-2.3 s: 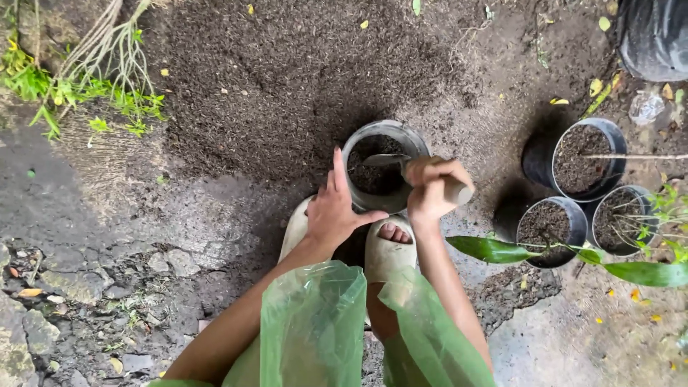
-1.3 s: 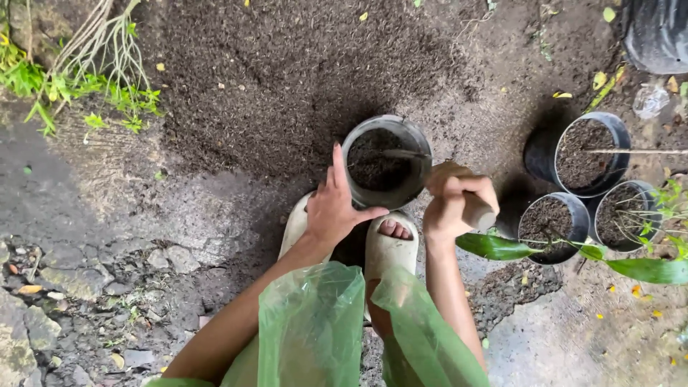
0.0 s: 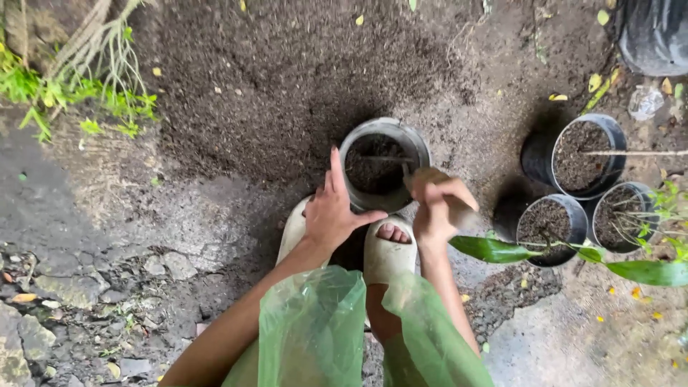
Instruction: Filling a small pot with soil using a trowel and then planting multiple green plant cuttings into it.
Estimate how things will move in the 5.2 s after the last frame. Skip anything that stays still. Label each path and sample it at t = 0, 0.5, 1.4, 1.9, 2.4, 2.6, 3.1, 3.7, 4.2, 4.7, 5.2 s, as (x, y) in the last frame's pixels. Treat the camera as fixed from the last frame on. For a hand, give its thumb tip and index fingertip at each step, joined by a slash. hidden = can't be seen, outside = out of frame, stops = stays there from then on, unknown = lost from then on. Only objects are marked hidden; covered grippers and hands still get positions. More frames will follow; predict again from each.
metal trowel with wooden handle: (412, 177) (424, 189) (419, 186) (409, 178) (418, 170) (424, 169) (415, 176) (436, 172) (419, 186) (426, 192) (410, 201)
right hand: (431, 185)/(427, 197) (438, 197)/(434, 211) (441, 185)/(434, 201) (432, 165)/(426, 177) (432, 162)/(437, 172) (437, 160)/(439, 173) (424, 161)/(426, 179) (453, 157)/(456, 173) (431, 187)/(441, 200) (458, 193)/(449, 206) (398, 217)/(405, 227)

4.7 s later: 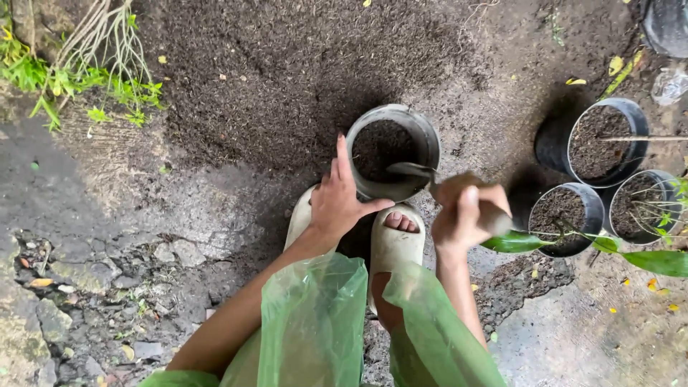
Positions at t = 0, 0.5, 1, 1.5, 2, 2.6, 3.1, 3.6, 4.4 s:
metal trowel with wooden handle: (436, 186) (421, 194) (418, 180) (427, 167) (416, 181) (400, 183) (415, 175) (399, 180) (385, 178)
left hand: (392, 204)/(339, 139) (394, 203)/(339, 137) (395, 202)/(341, 137) (396, 201)/(341, 135) (397, 203)/(343, 136) (383, 203)/(343, 138) (394, 204)/(342, 137) (366, 199)/(341, 143) (353, 186)/(341, 140)
right hand: (471, 187)/(461, 200) (407, 211)/(415, 221) (412, 204)/(415, 213) (430, 177)/(436, 190) (404, 207)/(411, 221) (361, 222)/(375, 223) (387, 202)/(397, 216) (360, 212)/(372, 220) (337, 210)/(351, 213)

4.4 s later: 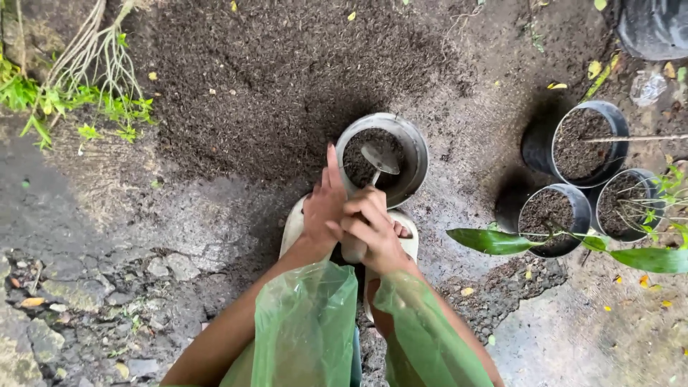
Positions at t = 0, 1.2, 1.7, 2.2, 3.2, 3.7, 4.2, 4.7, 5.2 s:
metal trowel with wooden handle: (372, 185) (367, 193) (369, 193) (362, 200) (409, 176) (429, 185) (421, 194) (412, 190) (417, 181)
left hand: (343, 194)/(330, 148) (372, 208)/(333, 145) (369, 199)/(331, 144) (379, 214)/(330, 146) (385, 211)/(331, 147) stops
right hand: (326, 218)/(340, 221) (326, 226)/(328, 231) (326, 227)/(328, 233) (315, 234)/(326, 239) (400, 184)/(412, 198) (429, 191)/(439, 207) (439, 202)/(446, 219) (426, 198)/(432, 215) (433, 187)/(434, 204)

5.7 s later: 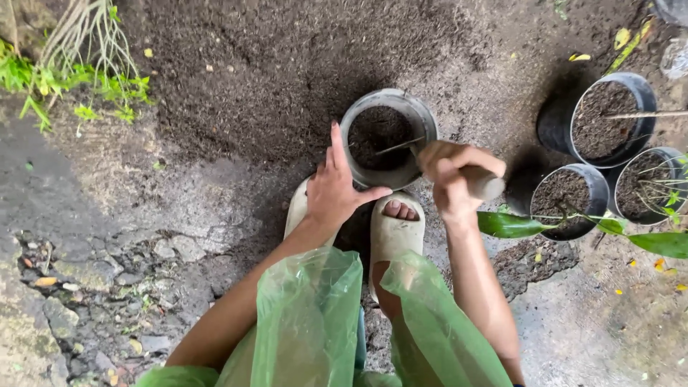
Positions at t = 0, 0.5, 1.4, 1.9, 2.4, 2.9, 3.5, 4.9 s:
metal trowel with wooden handle: (423, 157) (430, 147) (403, 152) (428, 155) (410, 149) (407, 167) (384, 154) (393, 178)
left hand: (390, 190)/(332, 126) (391, 190)/(332, 126) (389, 193)/(332, 127) (388, 193)/(331, 126) (389, 192)/(330, 125) (390, 189)/(330, 123) (367, 171)/(334, 126) (385, 186)/(332, 119)
right hand: (439, 163)/(438, 179) (456, 146)/(452, 165) (414, 143)/(413, 158) (453, 156)/(452, 169) (428, 157)/(425, 166) (415, 183)/(415, 197) (350, 180)/(356, 192) (359, 213)/(368, 224)

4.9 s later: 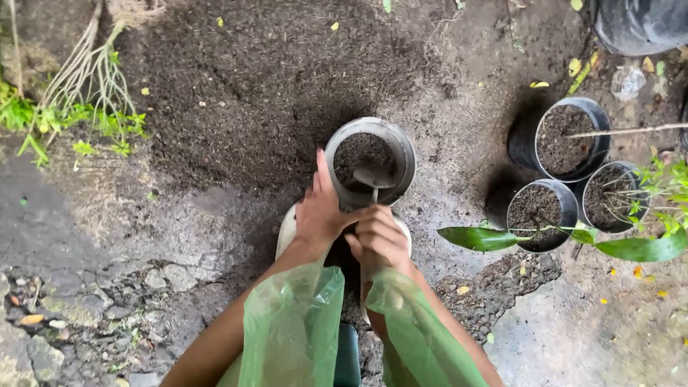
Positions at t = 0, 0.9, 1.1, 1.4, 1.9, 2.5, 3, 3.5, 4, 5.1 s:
metal trowel with wooden handle: (375, 201) (373, 207) (371, 203) (370, 206) (376, 206) (383, 188) (456, 191) (492, 187) (487, 203) (459, 219)
right hand: (345, 234)/(354, 245) (348, 248)/(359, 258) (345, 239)/(354, 249) (341, 248)/(355, 256) (357, 245)/(368, 256) (378, 207)/(382, 220) (487, 203)/(509, 212) (541, 190)/(567, 184) (538, 210)/(563, 191) (499, 235)/(500, 246)

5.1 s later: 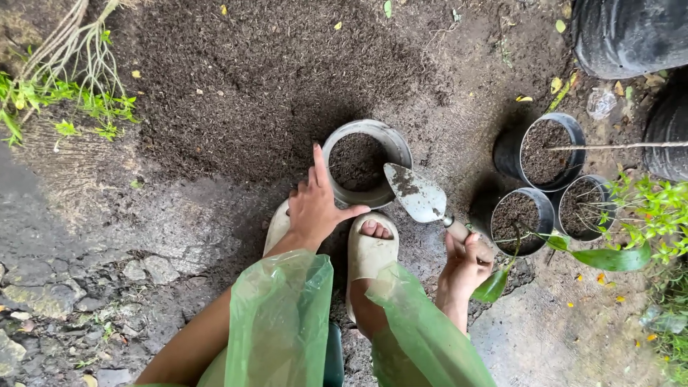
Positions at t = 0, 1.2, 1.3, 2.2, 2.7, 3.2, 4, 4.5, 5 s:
metal trowel with wooden handle: (443, 217) (429, 200) (425, 203) (457, 245) (430, 218) (454, 220) (448, 233) (471, 221) (449, 203)
right hand: (480, 233)/(480, 244) (472, 238)/(448, 245) (468, 236)/(452, 245) (483, 277)/(484, 268) (457, 246)/(462, 242) (445, 265)/(461, 250) (455, 251)/(458, 234) (474, 264)/(475, 247) (476, 242)/(469, 204)

